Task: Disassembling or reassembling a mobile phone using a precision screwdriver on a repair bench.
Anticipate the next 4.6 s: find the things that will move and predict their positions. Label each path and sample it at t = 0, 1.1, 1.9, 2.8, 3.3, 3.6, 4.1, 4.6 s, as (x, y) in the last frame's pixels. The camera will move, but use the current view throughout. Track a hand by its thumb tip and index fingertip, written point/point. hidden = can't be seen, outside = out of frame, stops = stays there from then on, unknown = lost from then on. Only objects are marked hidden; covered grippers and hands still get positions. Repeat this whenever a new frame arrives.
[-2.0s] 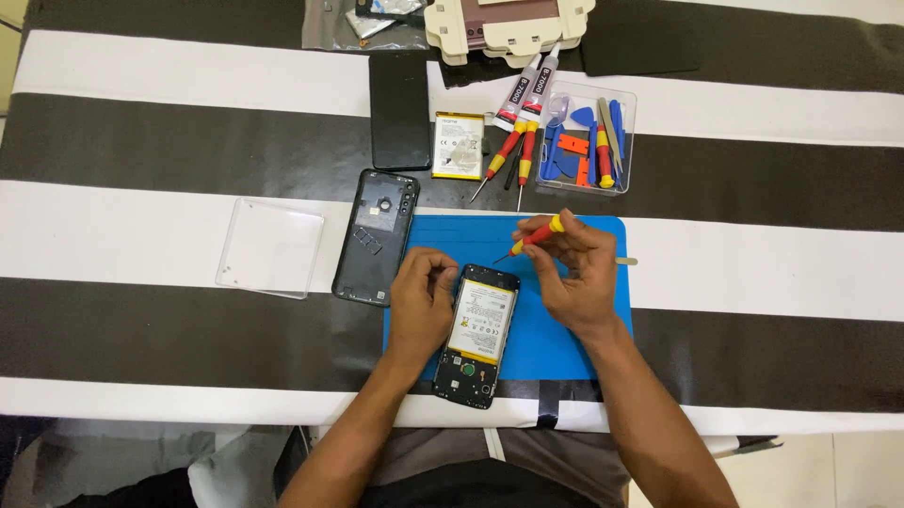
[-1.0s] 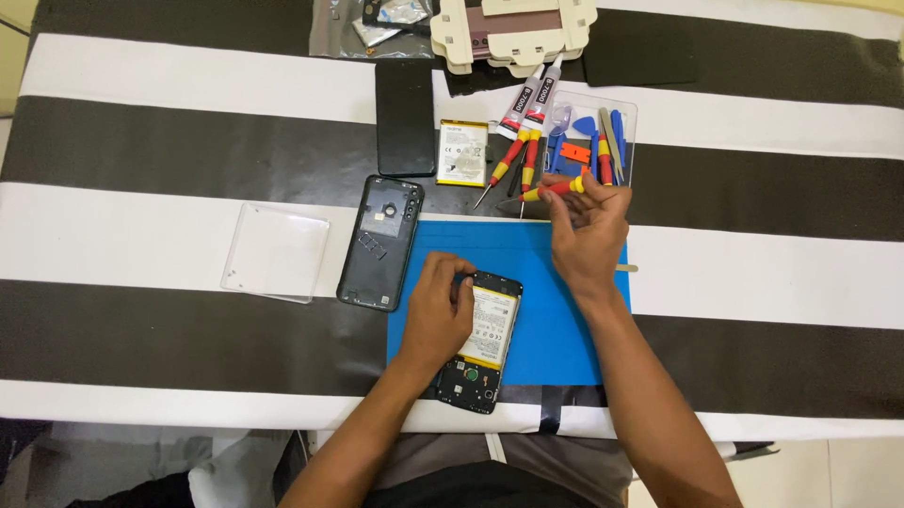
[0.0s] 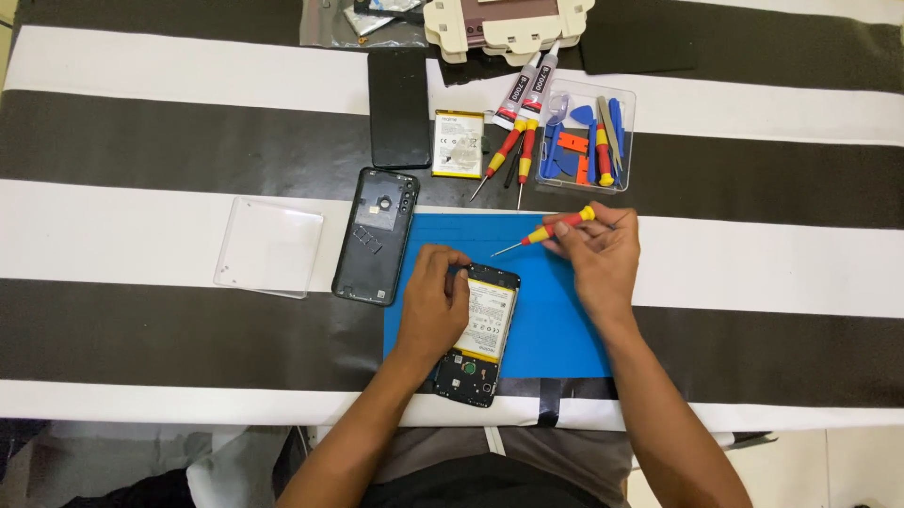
right hand: (560, 226)/(590, 206) (549, 230)/(570, 207) (550, 233)/(572, 206) (554, 234)/(576, 205) (554, 236)/(580, 203) (548, 243)/(581, 210) stops

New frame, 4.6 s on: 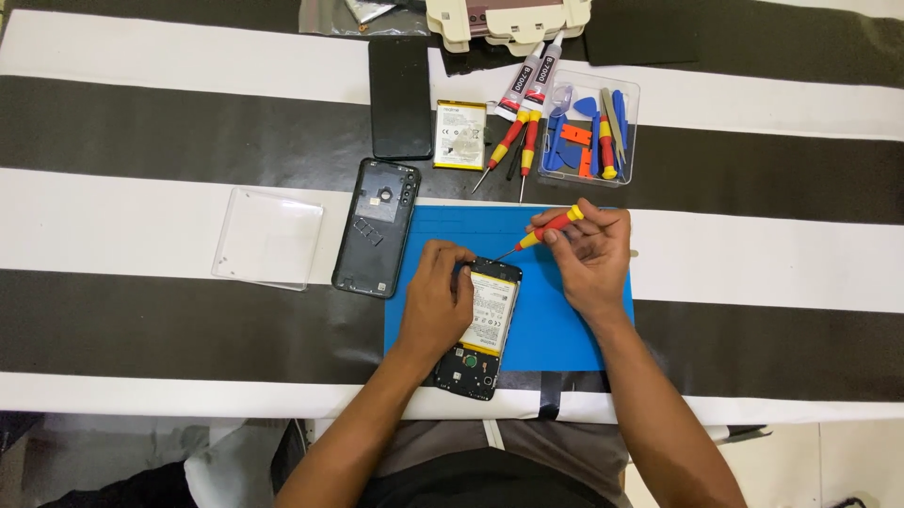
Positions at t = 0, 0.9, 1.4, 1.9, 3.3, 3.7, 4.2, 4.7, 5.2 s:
left hand: (461, 266)/(473, 260) (461, 266)/(473, 260) (467, 277)/(493, 262) (462, 273)/(485, 259) (463, 268)/(479, 256) stops

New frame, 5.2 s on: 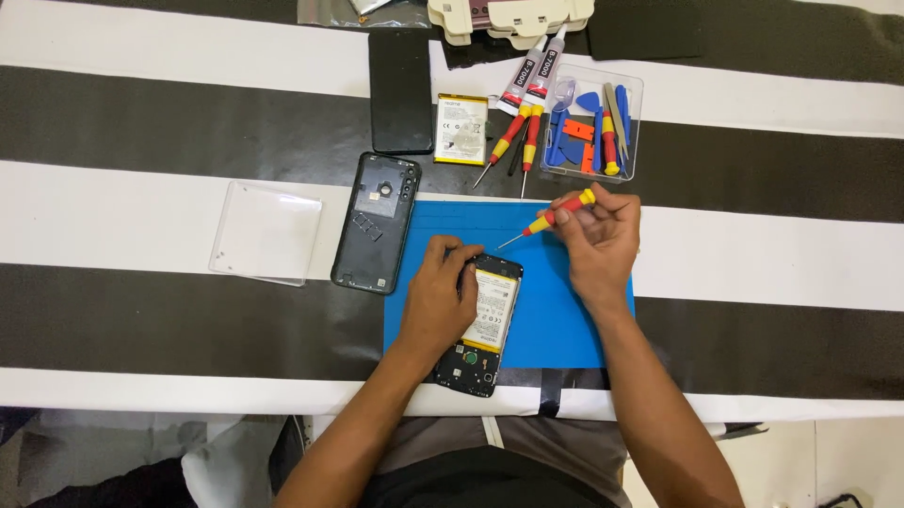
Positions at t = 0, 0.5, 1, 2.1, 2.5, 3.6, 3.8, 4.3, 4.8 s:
red and yellow precision screwdriver: (549, 217) (545, 221) (543, 220) (541, 221) (541, 222) (502, 243) (508, 235) (523, 230) (523, 229)
right hand: (561, 213)/(591, 188) (557, 215)/(584, 188) (556, 215)/(581, 188) (553, 216)/(579, 187) (552, 219)/(578, 192) (504, 247)/(499, 234) (506, 238)/(509, 221) (526, 227)/(537, 210) (527, 226)/(538, 208)

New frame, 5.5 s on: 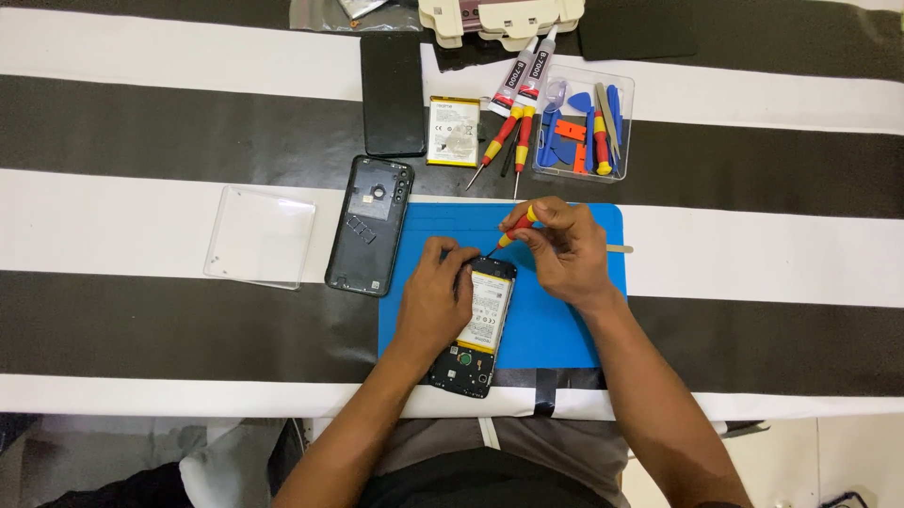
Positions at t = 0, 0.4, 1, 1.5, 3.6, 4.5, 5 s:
red and yellow precision screwdriver: (516, 229) (517, 228) (518, 228) (514, 230) (499, 238) (495, 244) (500, 234)
left hand: (463, 264)/(476, 252) (462, 273)/(484, 262) (458, 275)/(482, 267) (457, 276)/(481, 268) (442, 197)/(467, 205) (462, 210)/(464, 221) (463, 211)/(466, 220)
right hand: (518, 227)/(528, 209) (521, 225)/(532, 206) (521, 227)/(533, 208) (517, 226)/(528, 209) (489, 238)/(498, 231) (494, 241)/(499, 247) (498, 231)/(503, 242)

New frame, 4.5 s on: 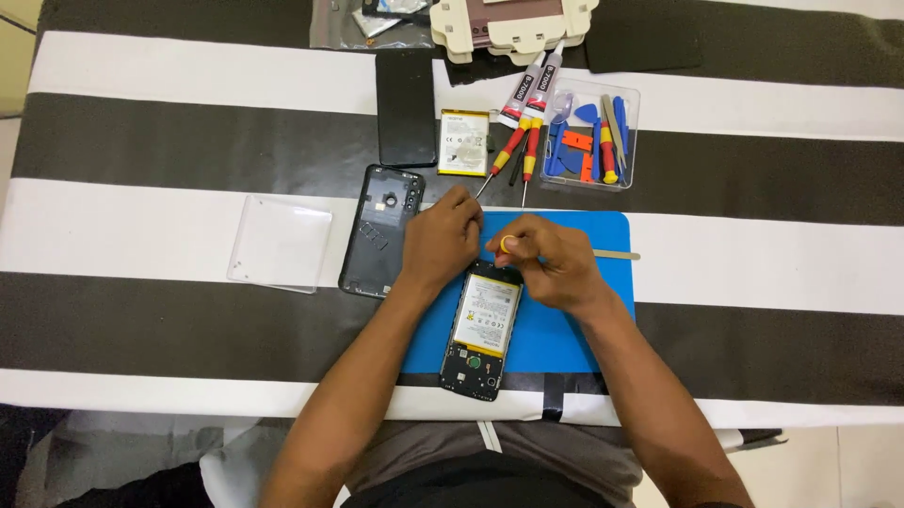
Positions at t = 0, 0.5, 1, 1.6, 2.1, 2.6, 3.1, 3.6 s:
red and yellow precision screwdriver: (504, 251) (509, 242) (511, 245) (540, 223) (459, 251) (350, 243) (353, 241) (537, 236)
clear plastic lid: (280, 243) (280, 243) (280, 243) (285, 245) (337, 294) (344, 299) (345, 301) (344, 291)
left hand: (473, 219)/(475, 229) (474, 219)/(477, 229) (430, 215)/(448, 211) (234, 245)/(235, 235) (285, 285)/(287, 275) (298, 289)/(300, 283) (297, 288)/(300, 282) (365, 293)/(365, 271)
right hand: (503, 248)/(507, 254) (507, 239)/(512, 250) (510, 240)/(517, 243) (549, 220)/(587, 199) (462, 254)/(499, 237) (345, 245)/(365, 235) (354, 239)/(374, 230) (550, 233)/(583, 211)

